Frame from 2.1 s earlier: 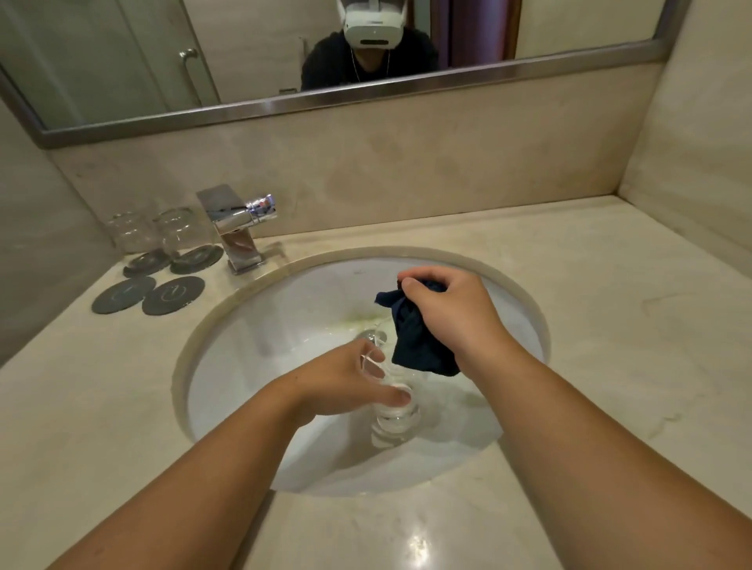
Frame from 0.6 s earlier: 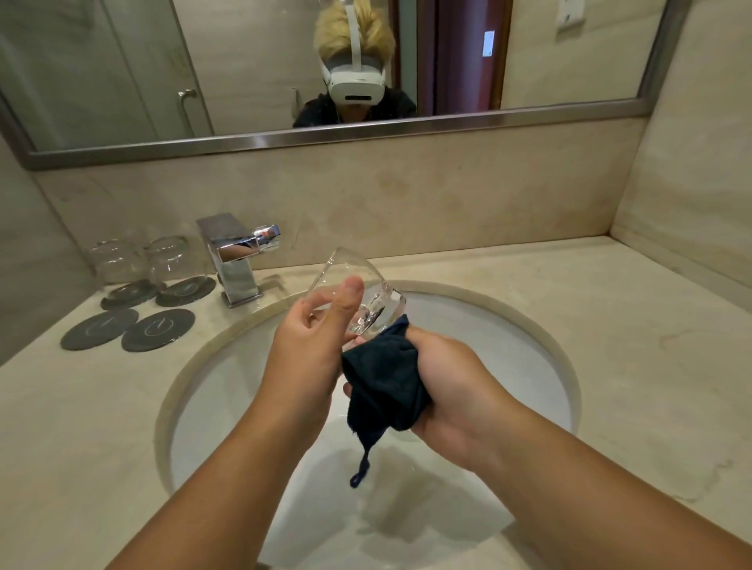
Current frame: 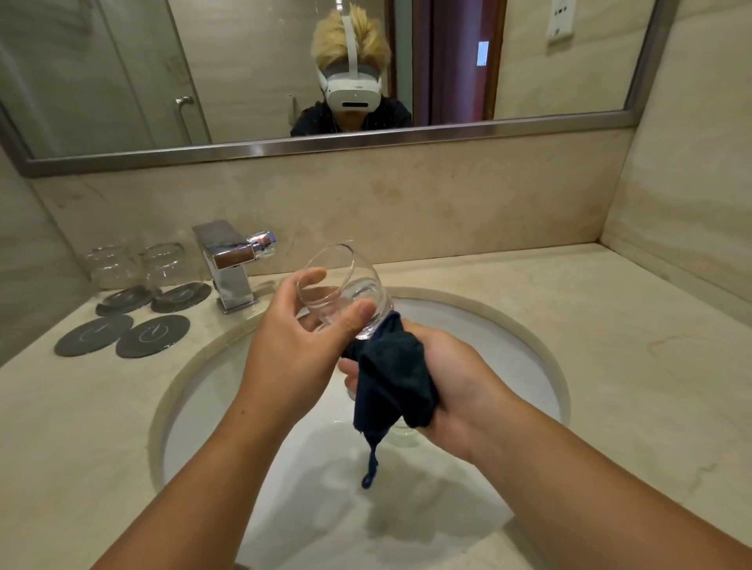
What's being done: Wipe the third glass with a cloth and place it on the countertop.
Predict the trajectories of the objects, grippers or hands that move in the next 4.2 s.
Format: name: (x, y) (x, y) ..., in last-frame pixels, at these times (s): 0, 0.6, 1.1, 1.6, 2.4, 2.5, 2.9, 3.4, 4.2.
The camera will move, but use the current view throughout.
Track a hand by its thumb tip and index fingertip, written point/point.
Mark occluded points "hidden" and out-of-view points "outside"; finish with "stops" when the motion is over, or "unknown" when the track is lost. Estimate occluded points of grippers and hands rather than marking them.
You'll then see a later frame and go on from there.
clear drinking glass: (345, 291) (334, 295) (344, 310) (353, 309) (360, 299) (359, 301) (359, 291) stops
dark blue cloth: (391, 380) (406, 364) (389, 352) (401, 353) (403, 348) (401, 351) (407, 346) stops
left hand: (375, 309)/(337, 269) (349, 276)/(326, 280) (364, 288)/(371, 303) (357, 284)/(334, 290) (361, 293)/(349, 282) (370, 302)/(350, 280) (358, 279)/(336, 278) (365, 281)/(349, 277) (357, 288)/(340, 280)
right hand: (388, 325)/(358, 335) (408, 296)/(390, 283) (389, 294)/(378, 241) (401, 281)/(397, 241) (412, 278)/(403, 242) (409, 278)/(402, 238) (410, 279)/(396, 247) stops

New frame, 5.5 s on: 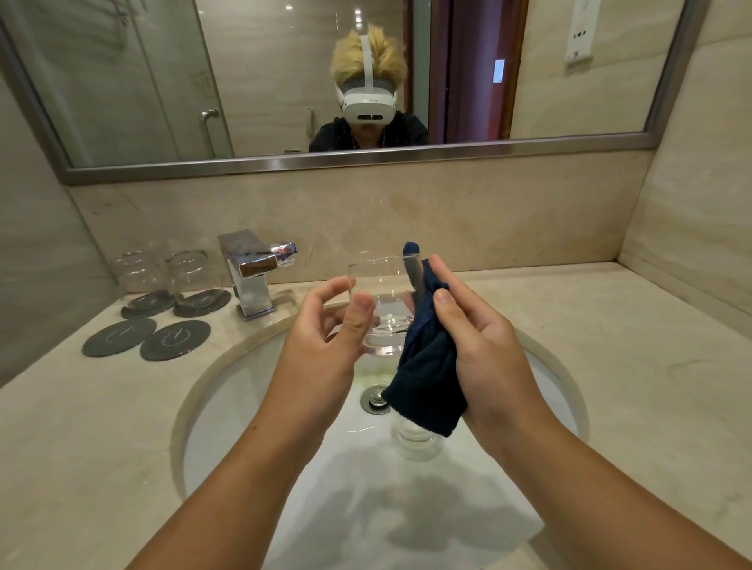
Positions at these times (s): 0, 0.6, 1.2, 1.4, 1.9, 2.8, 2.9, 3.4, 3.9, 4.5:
left hand: (370, 292)/(363, 277) (378, 284)/(374, 271) (386, 287)/(358, 284) (385, 302)/(367, 277) (377, 296)/(367, 283) (386, 305)/(368, 278) (387, 305)/(371, 280) (367, 296)/(369, 279) (374, 297)/(363, 289) (370, 296)/(366, 294)

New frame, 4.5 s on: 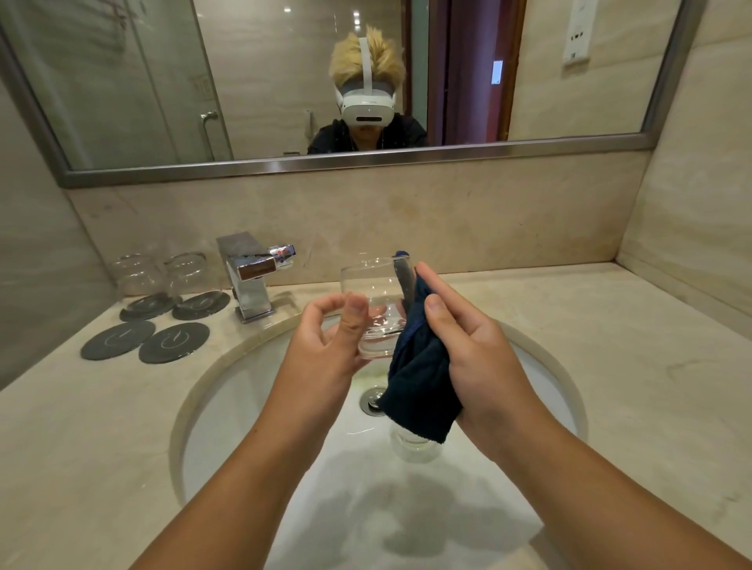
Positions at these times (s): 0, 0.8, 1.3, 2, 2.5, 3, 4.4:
left hand: (368, 298)/(364, 295) (383, 307)/(371, 292) (364, 291)/(371, 297) (361, 292)/(365, 284) (363, 281)/(366, 292) (387, 297)/(374, 295) (402, 331)/(369, 286)
right hand: (422, 297)/(411, 263) (423, 299)/(415, 262) (425, 297)/(415, 263) (423, 299)/(413, 264) (425, 298)/(411, 266) (430, 296)/(415, 264) (428, 304)/(408, 280)

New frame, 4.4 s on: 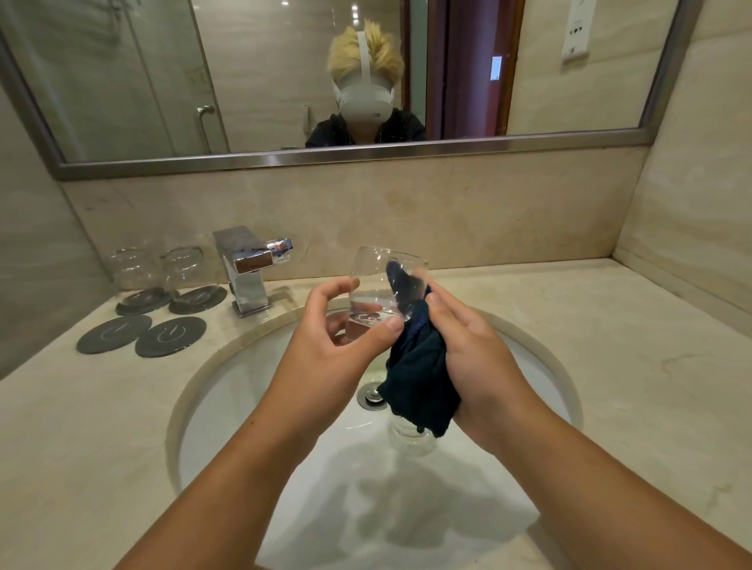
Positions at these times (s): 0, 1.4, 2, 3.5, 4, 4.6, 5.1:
clear drinking glass: (387, 291) (366, 329) (369, 337) (362, 309) (373, 323) (377, 313) (380, 313)
dark blue cloth: (418, 364) (430, 395) (418, 442) (421, 413) (422, 435) (421, 418) (417, 421)
left hand: (399, 324)/(366, 279) (331, 283)/(346, 316) (335, 275)/(330, 335) (348, 273)/(348, 274) (362, 291)/(370, 293) (386, 289)/(359, 252) (355, 282)/(372, 290)
right hand: (425, 298)/(405, 274) (397, 332)/(377, 332) (343, 402)/(325, 355) (372, 349)/(351, 327) (351, 389)/(340, 335) (364, 358)/(351, 328) (362, 357)/(352, 318)

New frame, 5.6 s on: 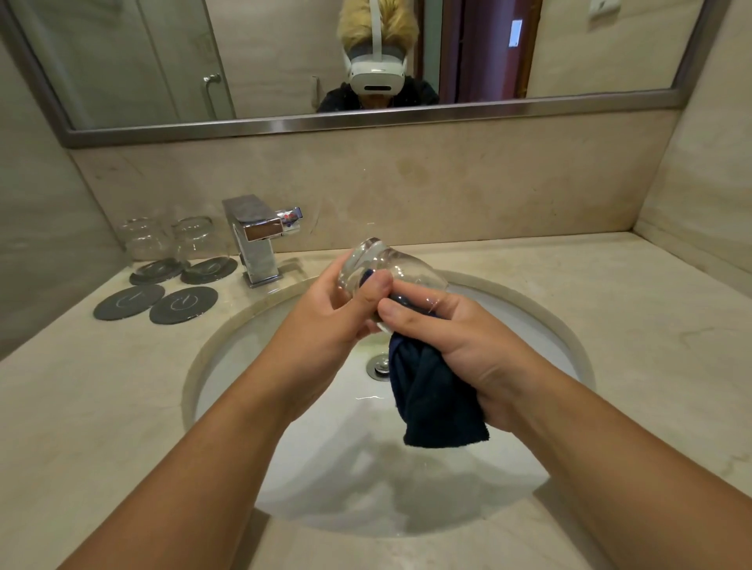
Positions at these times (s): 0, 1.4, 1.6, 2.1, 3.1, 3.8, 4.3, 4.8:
dark blue cloth: (432, 385) (432, 390) (432, 396) (433, 388) (442, 381) (441, 386) (441, 377) (451, 373)
left hand: (392, 275)/(393, 268) (387, 255)/(378, 251) (388, 270)/(387, 270) (380, 251)/(385, 255) (388, 275)/(397, 272) (393, 276)/(390, 247) (389, 270)/(391, 257) (396, 282)/(370, 237)
right hand: (377, 313)/(359, 290) (375, 330)/(359, 284) (372, 336)/(357, 298) (377, 330)/(358, 285) (387, 320)/(367, 277) (379, 324)/(362, 280) (393, 308)/(368, 271) (406, 289)/(368, 281)

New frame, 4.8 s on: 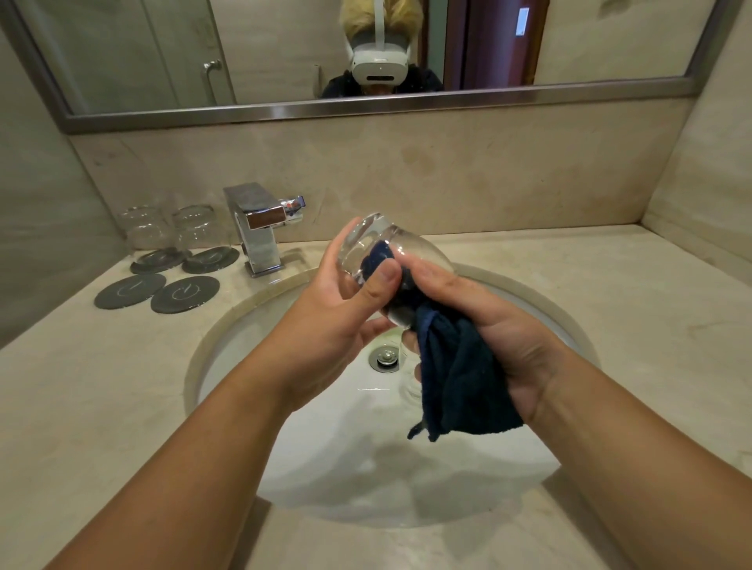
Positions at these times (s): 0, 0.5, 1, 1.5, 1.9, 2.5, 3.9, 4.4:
dark blue cloth: (458, 364) (436, 380) (437, 374) (444, 371) (434, 384) (435, 380) (438, 377) (434, 371)
left hand: (402, 271)/(375, 226) (399, 240)/(393, 255) (384, 253)/(389, 241) (405, 260)/(389, 245) (393, 244)/(389, 253) (386, 244)/(399, 258) (384, 249)/(374, 237) (392, 238)/(384, 242)
right hand: (413, 278)/(374, 270) (392, 300)/(369, 271) (386, 295)/(371, 263) (399, 290)/(370, 271) (375, 311)/(363, 288) (380, 312)/(367, 288) (388, 294)/(366, 276) (385, 294)/(378, 272)

